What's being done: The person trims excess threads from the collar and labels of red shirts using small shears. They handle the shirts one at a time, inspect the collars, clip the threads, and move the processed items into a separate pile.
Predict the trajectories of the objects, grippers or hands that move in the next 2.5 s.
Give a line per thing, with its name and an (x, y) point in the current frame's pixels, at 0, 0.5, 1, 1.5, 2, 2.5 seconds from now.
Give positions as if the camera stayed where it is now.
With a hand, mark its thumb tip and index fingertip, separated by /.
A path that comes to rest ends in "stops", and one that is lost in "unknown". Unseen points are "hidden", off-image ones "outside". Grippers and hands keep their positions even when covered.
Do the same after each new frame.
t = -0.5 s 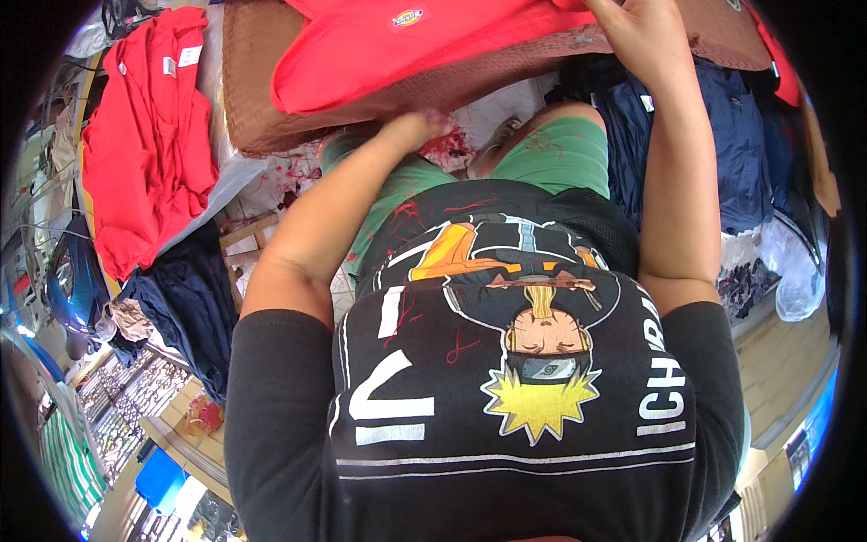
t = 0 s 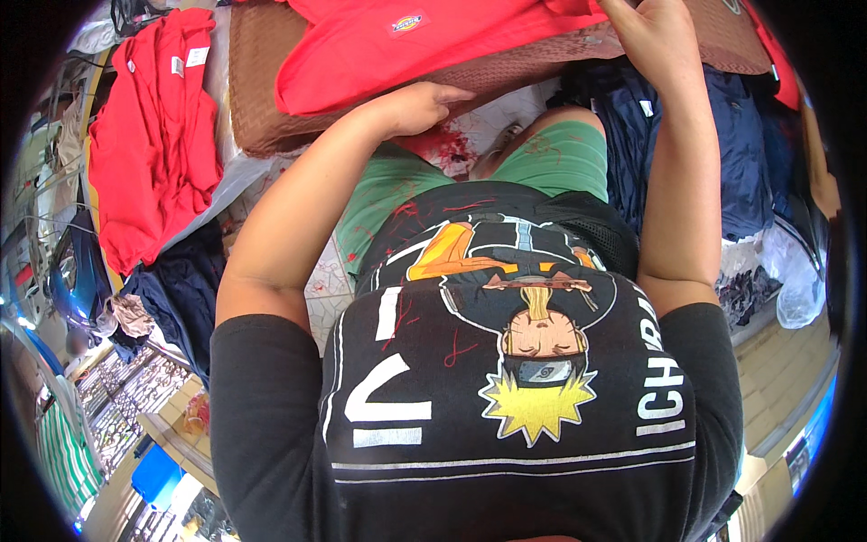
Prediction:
red shirt with logo patch: (406, 41) (408, 34) outside outside outside (298, 11)
small thread shears: hidden (625, 1) outside outside outside outside
left hand: (445, 117)/(466, 103) (468, 159)/(461, 132) (295, 13)/(281, 1) (93, 143)/(91, 142) (313, 55)/(298, 36) (241, 124)/(252, 110)

